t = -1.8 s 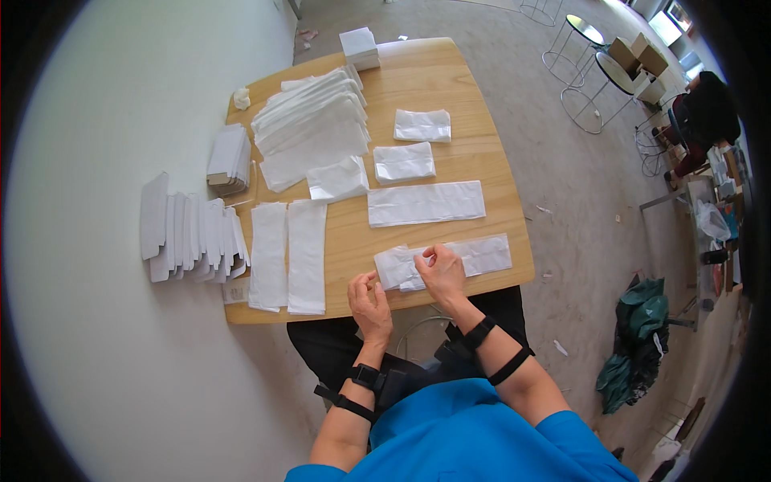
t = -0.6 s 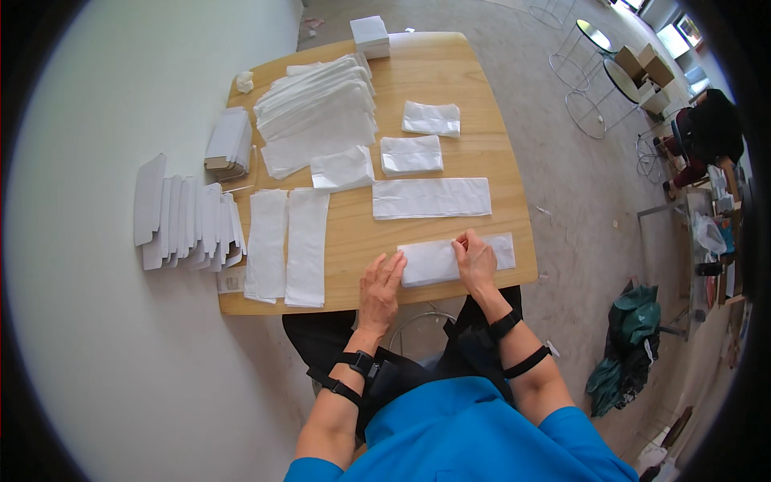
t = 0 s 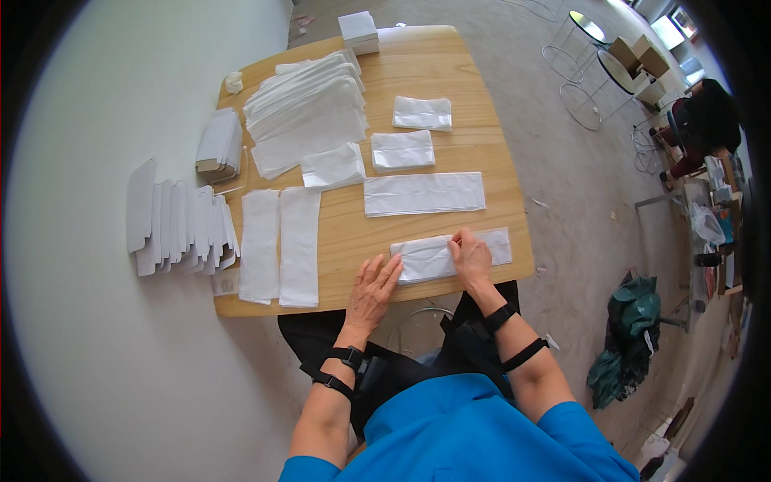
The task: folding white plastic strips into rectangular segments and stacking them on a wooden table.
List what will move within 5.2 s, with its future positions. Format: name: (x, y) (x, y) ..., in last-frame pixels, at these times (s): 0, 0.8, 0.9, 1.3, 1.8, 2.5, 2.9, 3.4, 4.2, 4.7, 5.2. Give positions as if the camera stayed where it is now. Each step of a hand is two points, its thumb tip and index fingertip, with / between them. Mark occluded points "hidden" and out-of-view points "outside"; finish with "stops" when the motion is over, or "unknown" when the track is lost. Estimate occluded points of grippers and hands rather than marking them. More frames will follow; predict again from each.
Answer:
white plastic strip with folded end: (448, 255) (471, 245) (471, 245) (471, 245) (471, 245) (471, 245) (471, 245) (471, 245) (484, 247) (484, 245) (475, 245)
long white plastic strip: (424, 193) (424, 193) (427, 194) (429, 192) (400, 215) (394, 262) (394, 262) (392, 263) stops
left hand: (386, 285)/(400, 264) (363, 255)/(365, 245) (359, 245)/(361, 238) (377, 204)/(372, 204) (352, 228)/(360, 219) (334, 269)/(338, 271) (340, 270)/(337, 276) (431, 256)/(433, 253) (436, 258)/(432, 260) (431, 255)/(428, 262) (406, 253)/(407, 259)
right hand: (449, 242)/(456, 242) (395, 202)/(405, 202) (396, 201)/(406, 200) (409, 195)/(413, 198) (469, 199)/(454, 195) (451, 255)/(453, 256) (448, 252)/(452, 254) (449, 251)/(452, 256) (440, 263)/(444, 264) (444, 252)/(458, 251) (450, 257)/(443, 250)

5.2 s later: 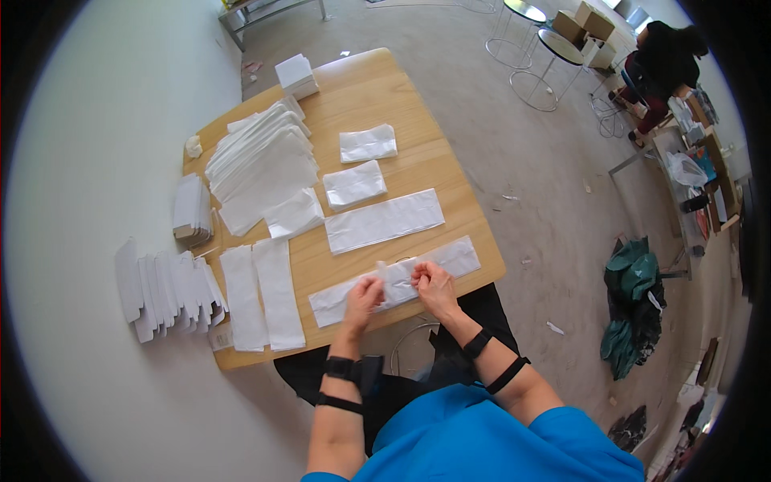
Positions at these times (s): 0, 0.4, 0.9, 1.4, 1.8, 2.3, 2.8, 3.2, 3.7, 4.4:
white plastic strip with folded end: (431, 265) (415, 276) (425, 271) (425, 269) (386, 284) (392, 283) (394, 283) (391, 282) (390, 286) (430, 271)
long white plastic strip: (361, 290) (336, 307) (328, 307) (328, 307) (328, 307) (328, 307) (328, 307) (328, 307) (328, 307) (324, 312)
left hand: (380, 280)/(383, 286) (284, 318)/(281, 319) (420, 281)/(417, 269) (420, 281)/(403, 255) (375, 285)/(353, 274) (371, 286)/(348, 272) (374, 288)/(354, 271) (357, 279)/(359, 277) (360, 282)/(365, 277) (298, 323)/(294, 331)
right hand: (424, 275)/(416, 270) (433, 266)/(432, 262) (471, 258)/(479, 255) (452, 266)/(462, 244) (396, 299)/(400, 278) (424, 266)/(432, 269) (426, 265)/(433, 266) (423, 263)/(425, 264) (416, 257)/(415, 263) (417, 304)/(418, 301)

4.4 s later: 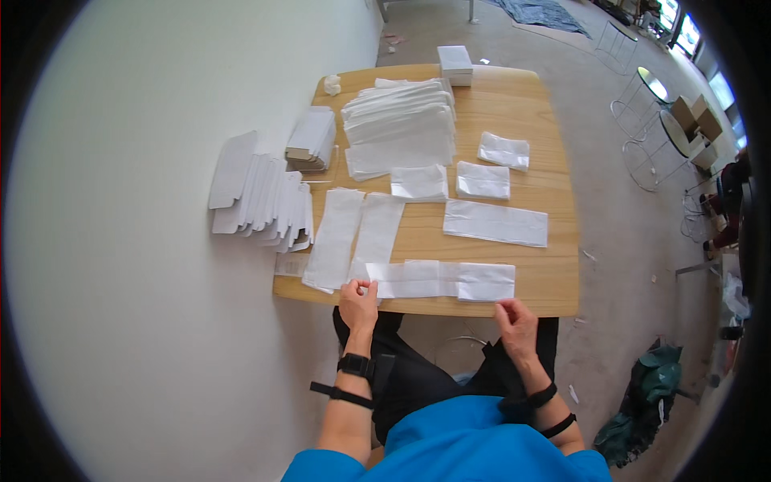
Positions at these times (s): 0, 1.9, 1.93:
long white plastic strip: (417, 280) (484, 279) (484, 279)
left hand: (375, 283)/(367, 288) (451, 312)/(455, 278) (451, 312)/(455, 278)
right hand: (498, 307)/(498, 305) (542, 283)/(549, 271) (528, 284)/(533, 272)

